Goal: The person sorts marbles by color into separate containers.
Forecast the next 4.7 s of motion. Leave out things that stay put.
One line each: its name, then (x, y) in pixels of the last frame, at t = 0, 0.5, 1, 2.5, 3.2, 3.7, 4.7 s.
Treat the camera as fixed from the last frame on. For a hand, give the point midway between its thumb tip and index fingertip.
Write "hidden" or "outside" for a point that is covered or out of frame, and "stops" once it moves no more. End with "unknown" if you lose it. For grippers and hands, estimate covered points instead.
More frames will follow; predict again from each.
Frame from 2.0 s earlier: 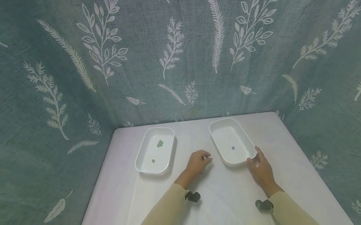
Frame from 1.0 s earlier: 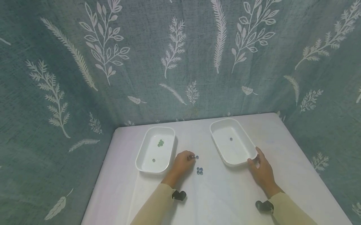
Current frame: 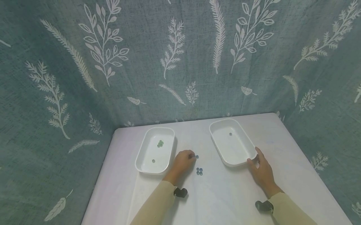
blue glass marble: (192, 156) (194, 153) (200, 149) (215, 146) (217, 145) (217, 145) (232, 141)
left hand: (191, 155) (191, 152) (198, 148) (213, 145) stops

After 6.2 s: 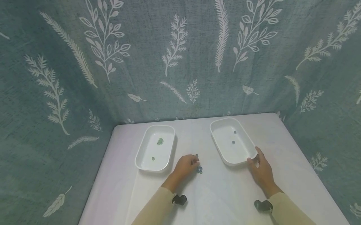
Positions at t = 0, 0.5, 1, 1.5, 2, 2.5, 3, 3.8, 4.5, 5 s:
blue-green glass marble: hidden hidden (197, 172) (197, 172) (198, 169) (202, 163) (208, 159) (214, 152) (216, 148) (216, 147)
left hand: (194, 161) (193, 167) (194, 170) (194, 170) (195, 167) (199, 161) (205, 157) (211, 150) (213, 148) (214, 147)

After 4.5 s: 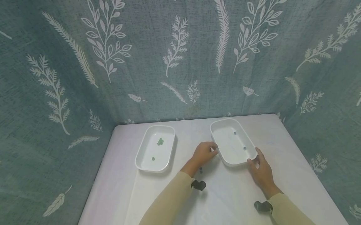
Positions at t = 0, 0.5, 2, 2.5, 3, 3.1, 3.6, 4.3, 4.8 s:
blue-green glass marble: (216, 149) (216, 148) (230, 159) stops
left hand: (213, 149) (214, 148) (214, 143) (207, 146) (199, 150) (198, 151) (194, 157) stops

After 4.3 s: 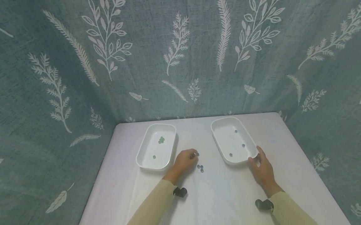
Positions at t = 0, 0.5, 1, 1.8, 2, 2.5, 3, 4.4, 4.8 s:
blue glass marble: (197, 154) (197, 155) (198, 153) (209, 151) (212, 152) (219, 151) (223, 152) (242, 145) (242, 145)
left hand: (193, 154) (194, 155) (195, 153) (205, 150) (208, 150) (215, 151) (219, 152) (223, 156) (220, 155)

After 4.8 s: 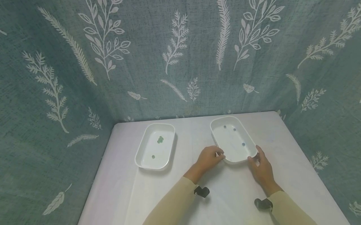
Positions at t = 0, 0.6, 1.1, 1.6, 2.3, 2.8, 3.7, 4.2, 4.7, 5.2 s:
blue glass marble: (198, 166) (198, 166) (198, 166) (198, 166) (198, 166) (197, 166) (195, 165) (196, 164) (205, 159) (213, 156)
left hand: (219, 154) (206, 155) (199, 158) (198, 165) (193, 165) (193, 166) (192, 164) (193, 162) (201, 158) (210, 155)

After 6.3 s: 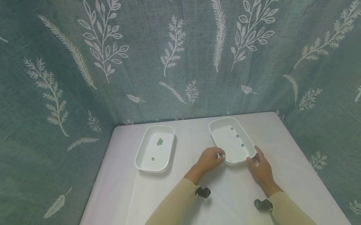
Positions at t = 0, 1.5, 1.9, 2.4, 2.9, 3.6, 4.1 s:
blue glass marble: (223, 156) (234, 131) stops
blue-green glass marble: hidden hidden hidden (200, 171) (200, 171) (202, 166) (210, 162)
left hand: (220, 156) (201, 161) (197, 164) (196, 169) (196, 171) (199, 165) (207, 161)

